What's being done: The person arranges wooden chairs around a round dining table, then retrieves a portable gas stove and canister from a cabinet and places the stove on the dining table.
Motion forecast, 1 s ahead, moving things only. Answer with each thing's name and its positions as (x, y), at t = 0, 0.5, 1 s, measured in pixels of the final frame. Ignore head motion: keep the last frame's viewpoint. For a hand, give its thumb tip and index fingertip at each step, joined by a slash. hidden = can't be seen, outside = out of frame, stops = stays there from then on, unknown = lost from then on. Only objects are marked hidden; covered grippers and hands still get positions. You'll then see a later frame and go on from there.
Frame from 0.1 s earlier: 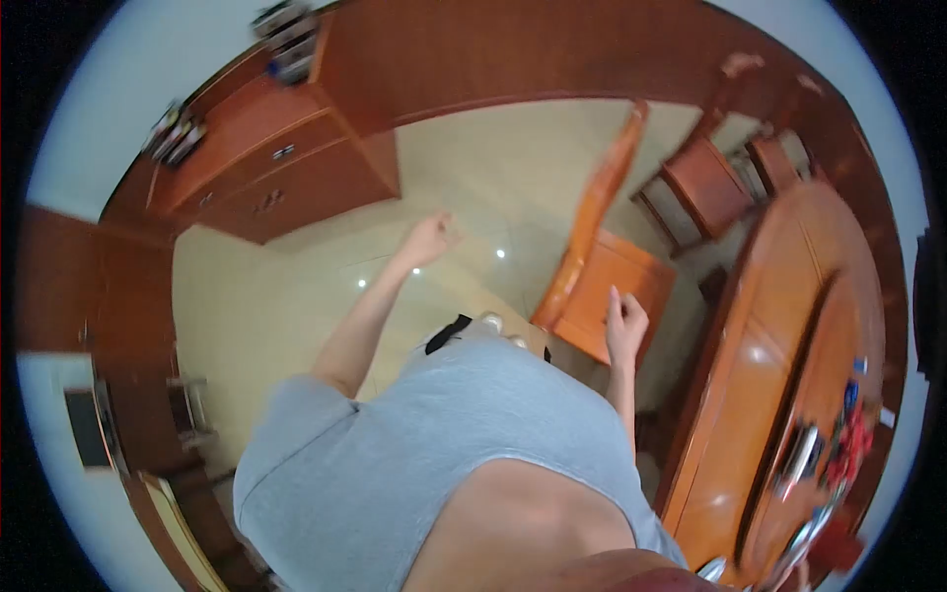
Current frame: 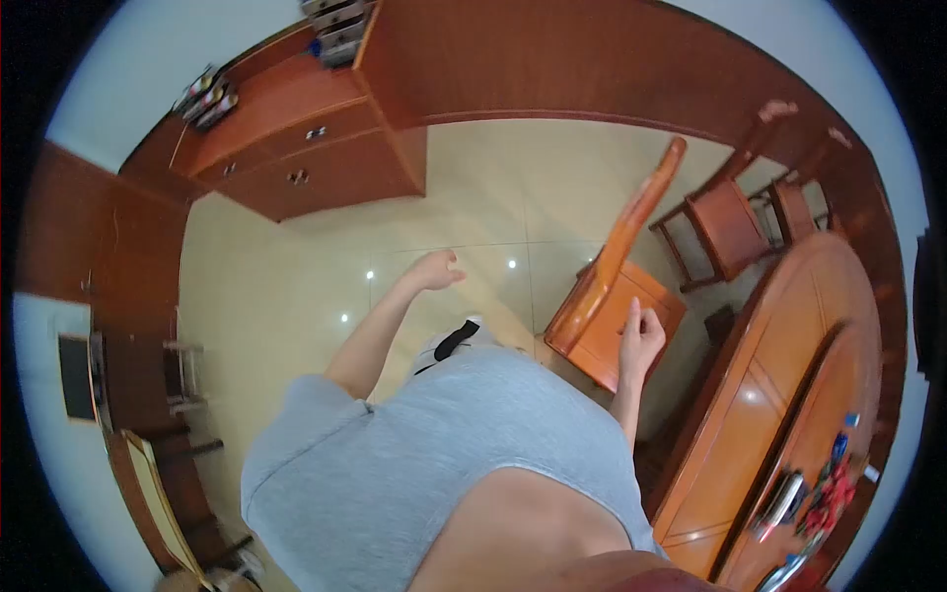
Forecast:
left hand: (465, 274)/(453, 256) (390, 265)/(379, 255) (334, 218)/(328, 223)
right hand: (633, 302)/(630, 330) (536, 169)/(541, 192) (363, 146)/(375, 139)

